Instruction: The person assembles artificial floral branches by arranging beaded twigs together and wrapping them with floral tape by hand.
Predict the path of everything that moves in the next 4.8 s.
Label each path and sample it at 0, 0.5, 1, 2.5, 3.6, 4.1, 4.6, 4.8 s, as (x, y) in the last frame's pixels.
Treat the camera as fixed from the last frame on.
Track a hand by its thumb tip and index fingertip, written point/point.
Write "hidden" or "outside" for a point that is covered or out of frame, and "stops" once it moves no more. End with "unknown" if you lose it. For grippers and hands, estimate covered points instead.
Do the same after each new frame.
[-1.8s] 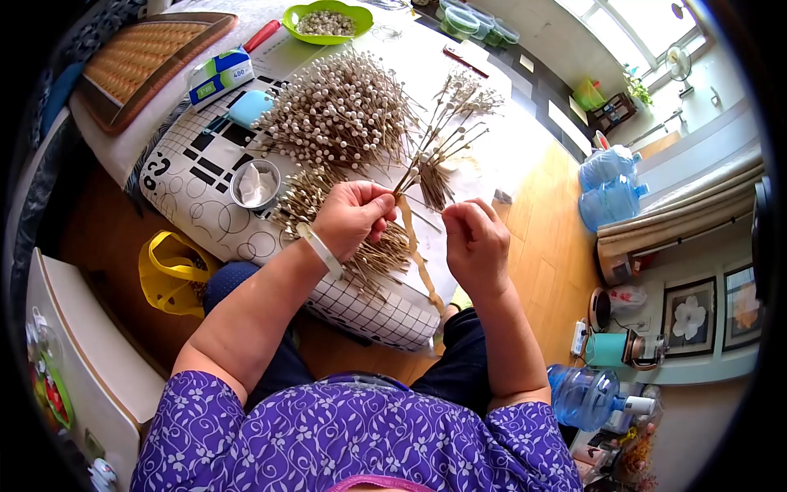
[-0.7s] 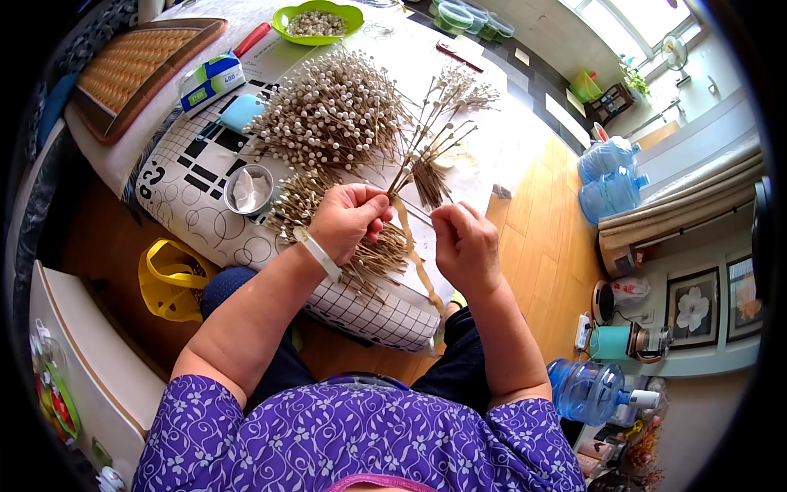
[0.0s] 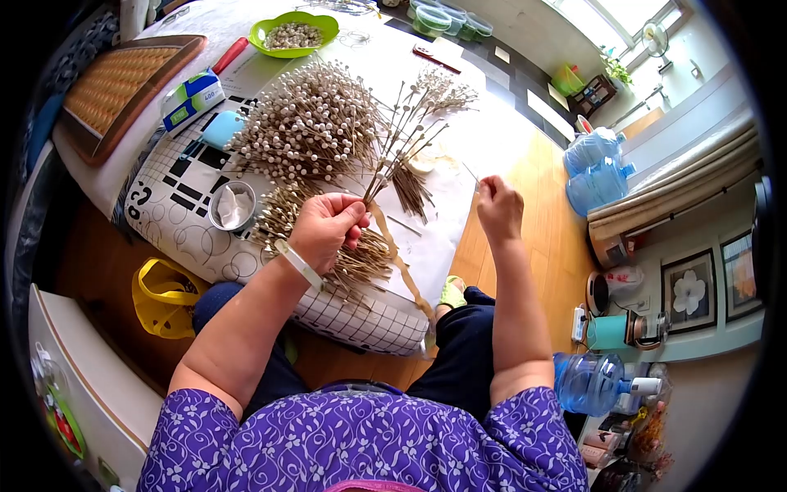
beaded floral branch: (393, 154) (393, 154) (427, 178) (435, 178) (436, 177) (419, 175) (426, 176) (432, 179)
tan floral tape strip: (400, 261) (395, 257) (401, 283) (403, 278) (405, 277) (408, 276) (411, 283) (413, 288)
short beaded twig: (470, 172) (447, 155) (406, 202) hidden hidden hidden hidden hidden
left hand: (362, 202)/(366, 209) (361, 204)/(365, 210) (378, 231)/(384, 234) (384, 235)/(385, 228) (380, 230)/(384, 235) (369, 218)/(371, 224) (370, 217)/(370, 215) (371, 222)/(374, 217)
right hand: (484, 183)/(482, 187) (453, 167)/(456, 167) (409, 201)/(401, 198) (399, 209)/(398, 207) (398, 209)/(398, 205) (378, 222)/(376, 220) (382, 216)/(377, 221) (388, 213)/(382, 222)

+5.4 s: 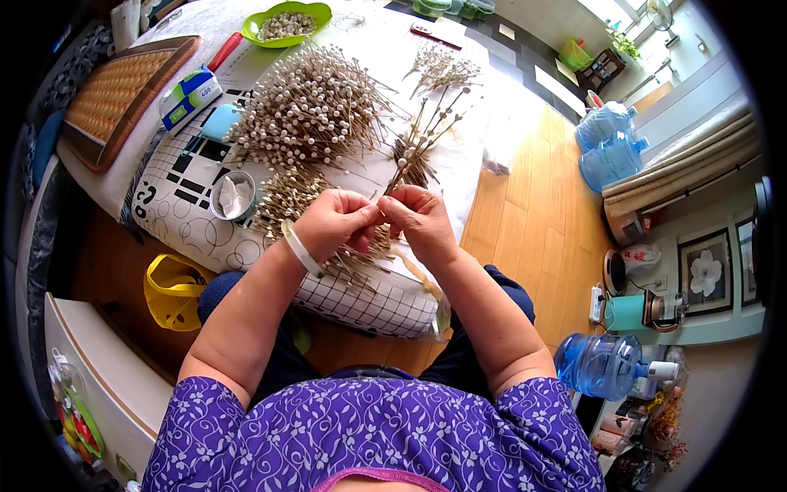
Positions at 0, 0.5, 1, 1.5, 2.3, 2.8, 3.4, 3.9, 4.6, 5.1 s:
beaded floral branch: (416, 148) (422, 151) (423, 147) (417, 145) (415, 146) (419, 146) (416, 144) (415, 138) (386, 126) (381, 131)
left hand: (376, 208)/(379, 222) (378, 209)/(382, 219) (384, 210)/(383, 214) (383, 210)/(388, 223) (386, 211)/(391, 221) (384, 208)/(385, 216) (386, 209)/(389, 218) (390, 211)/(389, 214) (384, 197)/(384, 199) (385, 202)/(391, 202)
right hand: (385, 199)/(384, 209) (393, 203)/(388, 207) (389, 196)/(386, 201) (390, 198)/(388, 204) (391, 201)/(389, 208) (392, 201)/(390, 204) (395, 201)/(392, 206) (390, 208)/(391, 212) (380, 211)/(392, 217) (379, 214)/(383, 217)

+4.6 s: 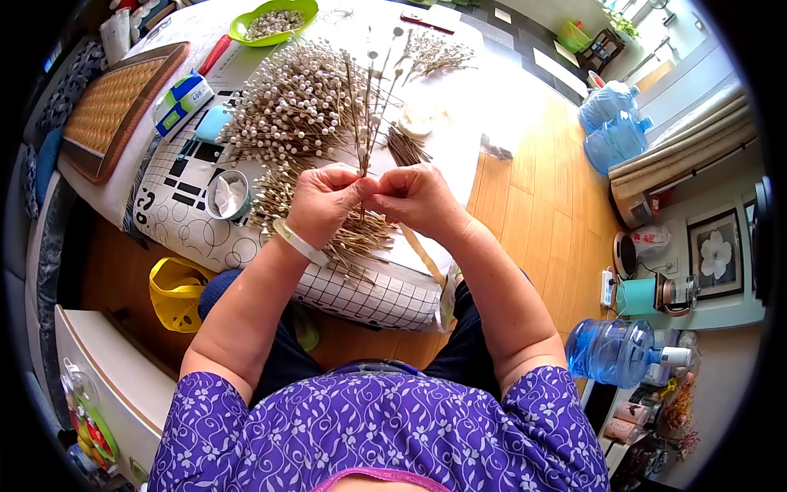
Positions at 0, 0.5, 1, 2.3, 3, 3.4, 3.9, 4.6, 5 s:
beaded floral branch: (370, 113) (365, 118) (357, 123) (373, 124) (365, 116) (356, 109) stops
tan floral tape strip: (421, 252) (422, 264) (417, 260) (414, 261) (421, 260) (420, 260) (424, 264) (428, 266) (433, 267)
right hand: (370, 201)/(384, 206) (369, 203)/(374, 206) (366, 205)/(376, 207) (365, 220)/(363, 214) (368, 212)/(372, 217) (365, 210)/(370, 213) (365, 213)/(369, 215) (370, 213)/(373, 217) (374, 214)/(375, 217)

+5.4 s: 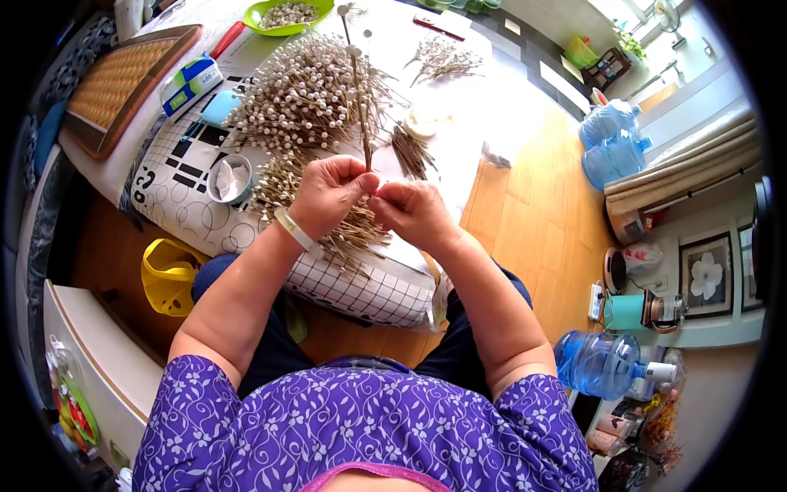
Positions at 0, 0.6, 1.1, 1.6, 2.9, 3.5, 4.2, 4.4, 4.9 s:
beaded floral branch: (362, 101) (369, 97) (383, 103) (379, 102) (391, 119) (346, 102) (325, 115) stops
tan floral tape strip: (430, 267) (430, 267) (432, 266) (435, 264) (424, 236) hidden hidden hidden hidden
left hand: (372, 181)/(374, 178) (377, 182)/(377, 184) (380, 186)/(380, 185) (380, 187)/(382, 187) (393, 202)/(395, 209) (369, 169)/(369, 177) (351, 152)/(354, 163) (354, 153)/(357, 164) (355, 153)/(360, 166)
right hand: (375, 206)/(380, 210) (373, 204)/(377, 205) (379, 201)/(381, 203) (382, 200)/(381, 200) (386, 177)/(390, 187) (458, 128)/(466, 125) (403, 208)/(400, 201) (395, 205)/(391, 197) (398, 202)/(393, 193)

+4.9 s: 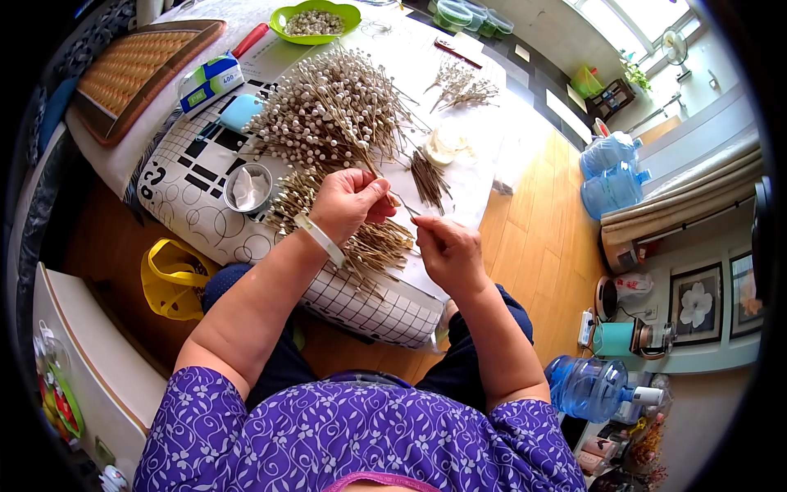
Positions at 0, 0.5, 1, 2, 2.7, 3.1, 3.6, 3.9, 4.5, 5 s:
beaded floral branch: (352, 137) (349, 138) (355, 133) (437, 149) (440, 150) (416, 126) (458, 87) stops
left hand: (386, 179)/(388, 192) (386, 180)/(388, 191) (388, 183)/(389, 193) (406, 230)/(405, 223) (414, 221)/(416, 229) (418, 198)/(414, 208) (468, 88)/(442, 96) (397, 127)/(391, 139) (339, 140)/(347, 143) (355, 151)/(357, 158)
right hand: (423, 231)/(419, 221) (418, 234)/(413, 225) (442, 210)/(438, 207) (398, 205)/(403, 214) (424, 192)/(418, 202) (457, 191)/(436, 192) (498, 218)/(486, 212) (455, 218)/(450, 218) (379, 137)/(387, 145) (399, 132)/(396, 137)

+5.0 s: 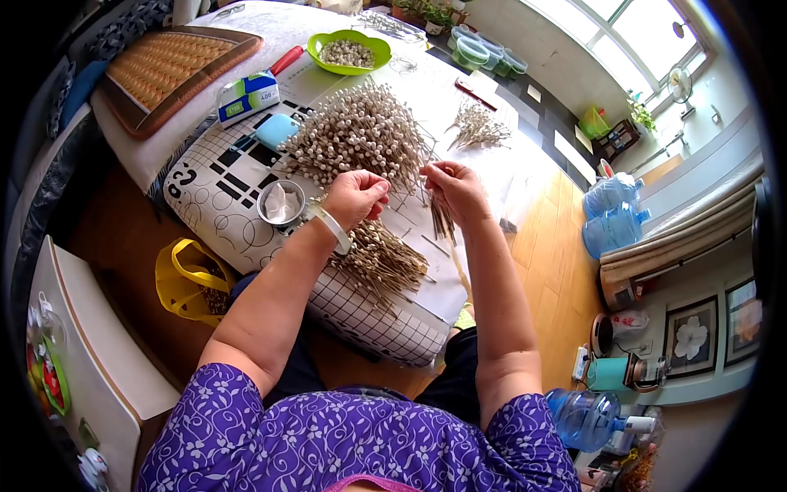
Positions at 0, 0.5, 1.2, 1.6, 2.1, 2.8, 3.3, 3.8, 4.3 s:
long beaded twig: (406, 154) (391, 174) (402, 200) (420, 192) (416, 190) (361, 142) (351, 140) (357, 143) (421, 168)
long beaded twig: hidden hidden hidden hidden hidden (423, 213) (436, 203) (466, 199) (435, 181)
left hand: (386, 182)/(386, 188) (379, 176)/(386, 184) (408, 198)/(407, 204) (422, 223)/(420, 223) (421, 215)/(422, 218) (381, 179)/(381, 183) (377, 177)/(377, 182) (373, 174)/(375, 179) (419, 214)/(420, 221)
right hand: (425, 168)/(421, 173) (415, 202)/(410, 207) (414, 241)/(411, 244) (421, 238)/(418, 240) (419, 229)/(416, 232) (413, 249)/(417, 246) (435, 250)/(437, 248) (476, 229)/(476, 229) (423, 226)/(420, 227)

